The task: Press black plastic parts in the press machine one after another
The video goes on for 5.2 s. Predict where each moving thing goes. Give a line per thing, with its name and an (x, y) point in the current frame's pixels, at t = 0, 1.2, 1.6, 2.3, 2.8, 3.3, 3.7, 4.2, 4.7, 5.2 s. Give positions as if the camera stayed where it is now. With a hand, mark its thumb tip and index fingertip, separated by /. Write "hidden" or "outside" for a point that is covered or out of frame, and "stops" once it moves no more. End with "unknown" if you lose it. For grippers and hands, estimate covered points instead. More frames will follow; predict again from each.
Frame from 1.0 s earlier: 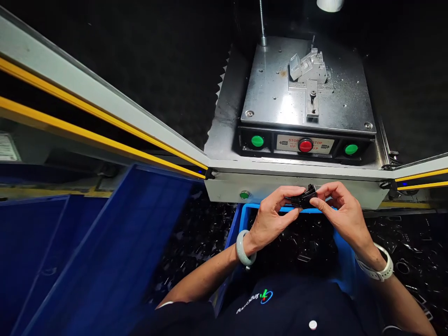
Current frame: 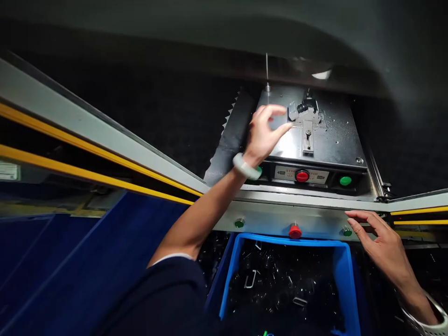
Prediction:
black plastic part with metal buckle: (306, 105) hidden hidden hidden (308, 101) (379, 186) (362, 244) (394, 255) hidden hidden
black plastic part with metal buckle: hidden hidden (279, 251) (295, 236) (288, 117) (307, 104) (307, 107) hidden hidden hidden
left hand: (292, 127)/(290, 118) (281, 281)/(291, 279) (270, 256)/(275, 240) (300, 246)/(302, 230) (288, 109)/(284, 111) (305, 105)/(302, 113) (243, 224)/(245, 212) (256, 239)/(258, 232) (274, 270)/(284, 261) (279, 253)/(282, 253)
right hand: (351, 220)/(347, 214) (327, 259)/(320, 259) (329, 260)/(330, 249) (306, 237)/(306, 239) (300, 101)/(312, 91) (396, 162)/(367, 177) (352, 235)/(349, 231) (380, 245)/(379, 240) (336, 255)/(338, 259) (311, 263)/(312, 269)

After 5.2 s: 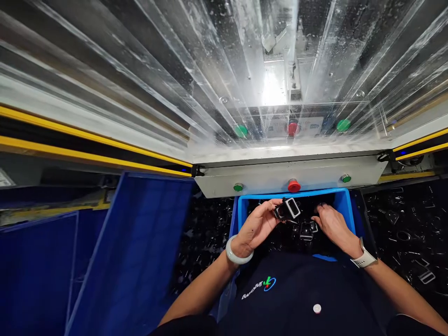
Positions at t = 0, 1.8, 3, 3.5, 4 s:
black plastic part with metal buckle: hidden (368, 127) (403, 194) hidden hidden
black plastic part with metal buckle: (287, 210) (288, 11) hidden hidden hidden
left hand: (278, 205)/(282, 204) (283, 12)/outside (260, 206)/(253, 202) (256, 219)/(251, 214) (271, 222)/(276, 204)
right hand: (314, 211)/(315, 215) (362, 119)/(365, 106) (391, 190)/(395, 186) (323, 215)/(315, 220) (320, 213)/(320, 206)

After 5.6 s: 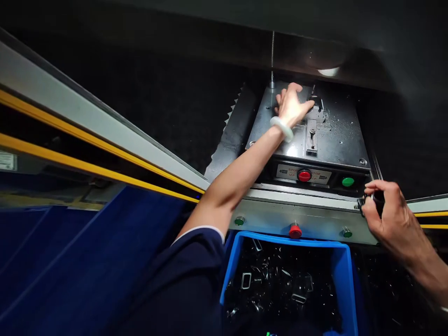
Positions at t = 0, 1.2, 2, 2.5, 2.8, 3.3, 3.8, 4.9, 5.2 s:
black plastic part with metal buckle: hidden hidden hidden (314, 107) (314, 107) (313, 99) (382, 235) (415, 282) hidden
black plastic part with metal buckle: hidden hidden (294, 255) (306, 258) (302, 233) (291, 113) hidden hidden hidden

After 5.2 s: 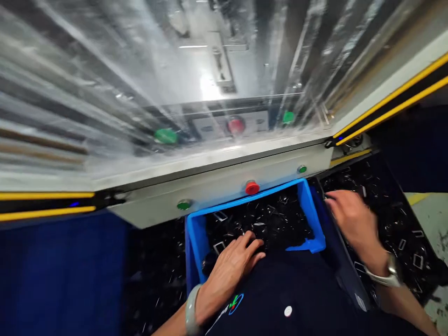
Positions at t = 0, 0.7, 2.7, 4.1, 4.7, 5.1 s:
black plastic part with metal buckle: hidden hidden (303, 114) (359, 196) hidden hidden
black plastic part with metal buckle: hidden (250, 228) outside hidden hidden hidden
left hand: (259, 251)/(261, 244) (247, 229)/(251, 226) (184, 10)/outside (214, 227)/(217, 227) (234, 220)/(230, 205) (237, 219)/(232, 207)
right hand: (333, 205)/(332, 199) (298, 206)/(290, 206) (306, 93)/(293, 110) (337, 198)/(338, 190) (289, 197)/(287, 198) (276, 206)/(278, 205)

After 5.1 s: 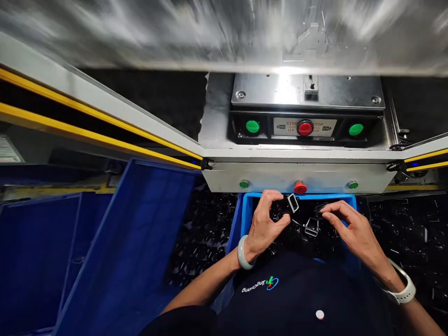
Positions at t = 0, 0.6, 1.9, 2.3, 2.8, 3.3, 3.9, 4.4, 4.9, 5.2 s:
black plastic part with metal buckle: (287, 205) (288, 199) (298, 197) (298, 196) (300, 192) (302, 193) (302, 192) (303, 192) (304, 193) (298, 188)
left hand: (283, 212)/(283, 201) (287, 209)/(282, 196) (300, 205)/(300, 192) (299, 201)/(300, 190) (296, 193)/(293, 188) (297, 195)/(294, 191) (297, 195)/(293, 191) (297, 195)/(293, 190) (298, 196)/(293, 192) (292, 187)/(291, 184)
right hand: (323, 214)/(323, 213) (319, 210)/(297, 201) (307, 201)/(307, 198) (308, 200)/(307, 195) (315, 209)/(306, 199) (317, 212)/(307, 203) (319, 210)/(307, 205) (319, 210)/(307, 204) (314, 206)/(316, 203) (345, 191)/(341, 186)

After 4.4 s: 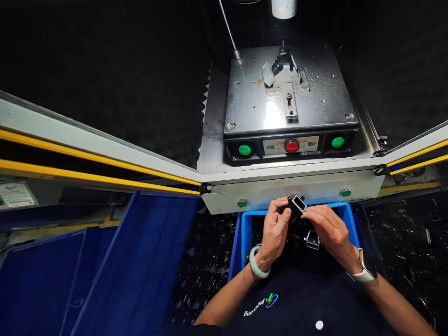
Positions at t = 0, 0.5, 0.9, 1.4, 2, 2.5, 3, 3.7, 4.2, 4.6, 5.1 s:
black plastic part with metal buckle: (283, 62) (283, 62) (283, 62) (283, 57) (366, 184) (358, 198) hidden hidden hidden hidden hidden
black plastic part with metal buckle: (296, 205) (297, 206) (290, 202) (260, 84) (281, 62) stops
left hand: (290, 208)/(287, 204) (290, 210)/(287, 206) (284, 201)/(284, 198) (254, 74)/(250, 79) (252, 147)/(254, 140) (240, 200)/(244, 190) (316, 237)/(323, 236) (296, 236)/(300, 223) (294, 232)/(297, 218) (294, 229)/(297, 219) (298, 227)/(297, 217)
right hand: (313, 221)/(300, 216) (307, 218)/(308, 215) (333, 199)/(329, 195) (271, 46)/(286, 50) (348, 178)/(347, 171) (350, 192)/(346, 189) (393, 232)/(393, 224) (330, 221)/(330, 221) (326, 219)/(321, 215) (308, 227)/(304, 223) (317, 214)/(315, 216)

